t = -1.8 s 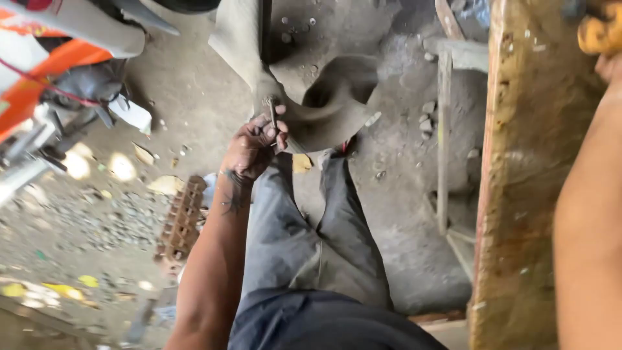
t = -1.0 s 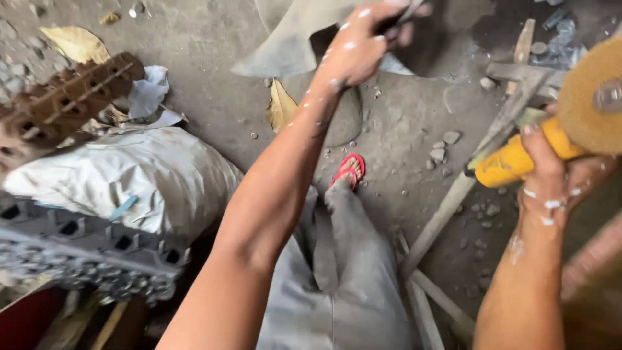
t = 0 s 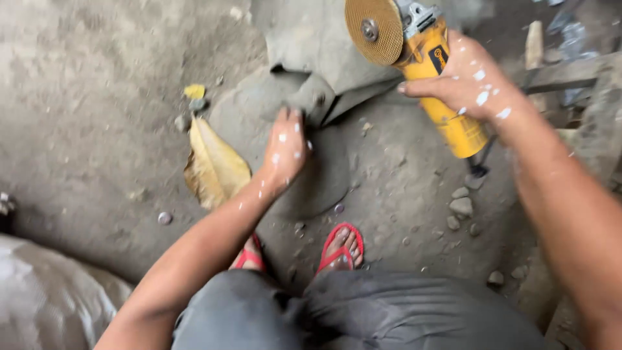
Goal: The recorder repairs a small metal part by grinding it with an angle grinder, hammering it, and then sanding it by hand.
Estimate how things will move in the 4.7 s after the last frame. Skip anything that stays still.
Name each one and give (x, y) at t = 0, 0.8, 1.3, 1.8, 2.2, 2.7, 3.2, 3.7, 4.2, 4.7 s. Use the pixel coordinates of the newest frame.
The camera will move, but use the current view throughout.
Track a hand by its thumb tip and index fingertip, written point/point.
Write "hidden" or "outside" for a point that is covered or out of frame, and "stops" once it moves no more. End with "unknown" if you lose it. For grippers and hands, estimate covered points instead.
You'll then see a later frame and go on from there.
yellow angle grinder: (428, 70) (403, 44) (467, 45) (378, 60) (501, 54) (510, 107) (512, 105) (512, 105) (506, 96) (504, 105)
grey rubber inner tube piece: (326, 49) (299, 73) (299, 73) (288, 85) (312, 51) (327, 53) (321, 56) (322, 63) (318, 62) (316, 63)
thin metal valve stem: (309, 107) (267, 117) (267, 117) (290, 100) (340, 85) (354, 91) (355, 97) (358, 99) (360, 102) (353, 99)
left hand: (296, 131)/(295, 113) (416, 159)/(411, 141) (429, 168)/(423, 146) (291, 109)/(289, 106) (334, 97)/(343, 99) (348, 100)/(356, 102) (351, 103)/(359, 103) (353, 106)/(361, 103) (356, 108)/(364, 105) (348, 108)/(357, 108)
right hand: (403, 91)/(418, 57) (379, 59)/(388, 35) (448, 51)/(454, 39) (362, 83)/(373, 58) (470, 86)/(485, 52) (483, 134)/(497, 104) (488, 135)/(503, 103) (487, 136)/(502, 102) (479, 127)/(490, 94) (484, 137)/(496, 105)

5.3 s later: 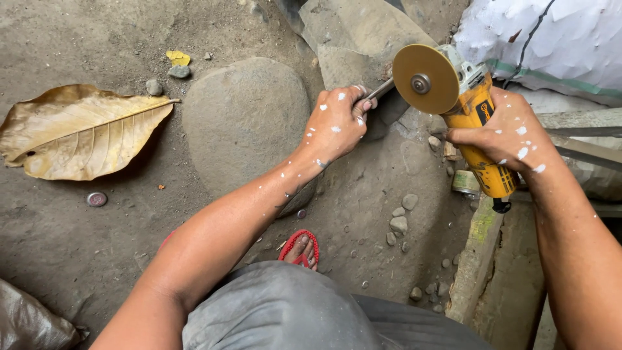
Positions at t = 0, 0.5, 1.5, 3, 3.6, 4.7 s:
yellow angle grinder: (471, 115) (467, 116) (465, 130) (465, 113) (460, 125) (464, 118)
grey rubber inner tube piece: (360, 41) (355, 40) (358, 41) (352, 41) (352, 41) (345, 48)
thin metal valve stem: (377, 92) (375, 90) (367, 82) (370, 91) (366, 85) (360, 91)
left hand: (363, 102)/(368, 102) (363, 99)/(366, 101) (356, 94)/(360, 96) (359, 100)/(363, 95) (355, 95)/(358, 96) (347, 101)/(353, 100)
right hand: (451, 136)/(460, 111) (451, 138)/(458, 115) (452, 152)/(459, 128) (448, 136)/(455, 114) (445, 143)/(451, 119) (451, 144)/(457, 123)

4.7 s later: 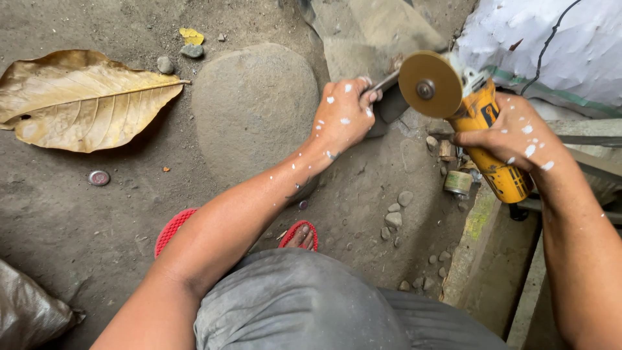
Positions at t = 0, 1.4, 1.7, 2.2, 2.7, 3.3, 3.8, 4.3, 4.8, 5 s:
yellow angle grinder: (476, 117) (482, 112) (479, 117) (472, 128) (463, 120) (463, 161) (491, 137) (490, 119) (487, 125) (482, 131)
thin metal valve stem: (383, 83) (391, 91) (390, 93) (386, 91) (383, 94) (376, 70) (383, 78) (395, 81) (395, 86) (392, 91)
left hand: (368, 92)/(374, 91) (362, 110)/(380, 91) (364, 112)/(382, 92) (362, 108)/(377, 93) (364, 106)/(375, 97) (359, 85)/(365, 80) (366, 88)/(375, 78) (370, 90)/(386, 76) (369, 97)/(387, 80) (369, 100)/(385, 86)
right hand: (462, 141)/(468, 121) (457, 132)/(470, 113) (456, 137)/(469, 119) (452, 148)/(462, 132) (440, 138)/(452, 119) (449, 178)/(460, 162) (469, 153)/(480, 137) (462, 137)/(480, 115) (459, 141)/(479, 122) (457, 147)/(474, 128)

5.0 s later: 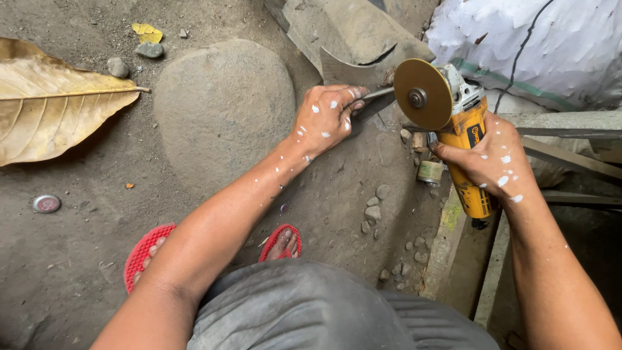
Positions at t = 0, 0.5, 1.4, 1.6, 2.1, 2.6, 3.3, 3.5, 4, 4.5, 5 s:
yellow angle grinder: (463, 133) (451, 138) (449, 129) (441, 116) (454, 103) (456, 106) (459, 105) stops
grey rubber inner tube piece: (350, 41) (342, 44) (297, 34) stops
thin metal valve stem: (374, 94) (348, 94) (348, 127) (337, 98) (444, 35) (446, 31) (353, 0) (364, 3) (297, 11) outside (361, 8)
left hand: (351, 104)/(367, 90) (337, 103)/(342, 105) (346, 129)/(354, 126) (335, 115)/(345, 108) (436, 53)/(426, 38) (432, 50)/(425, 32) (349, 3)/(363, 5) (353, 14)/(376, 17) outside/(301, 6) (335, 5)/outside (355, 48)/(340, 24)
right hand: (439, 150)/(455, 130) (429, 158)/(441, 140) (429, 147)/(456, 118) (423, 140)/(454, 109) (430, 124)/(443, 96) (432, 129)/(441, 102) (434, 122)/(444, 102) (436, 122)/(447, 101) (434, 121)/(447, 103) (436, 118)/(448, 97) (438, 119)/(453, 94)

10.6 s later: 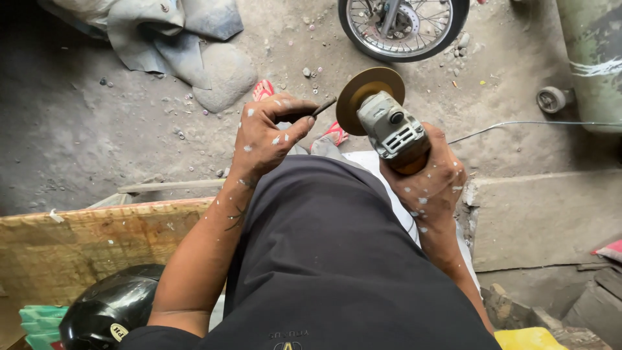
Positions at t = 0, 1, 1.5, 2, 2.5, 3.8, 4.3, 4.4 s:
yellow angle grinder: (392, 131) (368, 105) (362, 107) stops
thin metal valve stem: (322, 108) (291, 91) (290, 96) (291, 99) (292, 103) (288, 97) (290, 107) (291, 108)
left hand: (311, 123)/(317, 108) (280, 106)/(285, 90) (277, 112)/(283, 96) (280, 116)/(285, 100) (282, 117)/(287, 103) (280, 112)/(284, 98) (284, 117)/(288, 105) (285, 117)/(289, 105)
right hand: (383, 154)/(417, 124) (359, 131)/(391, 99) (353, 130)/(385, 102) (352, 133)/(383, 103) stops

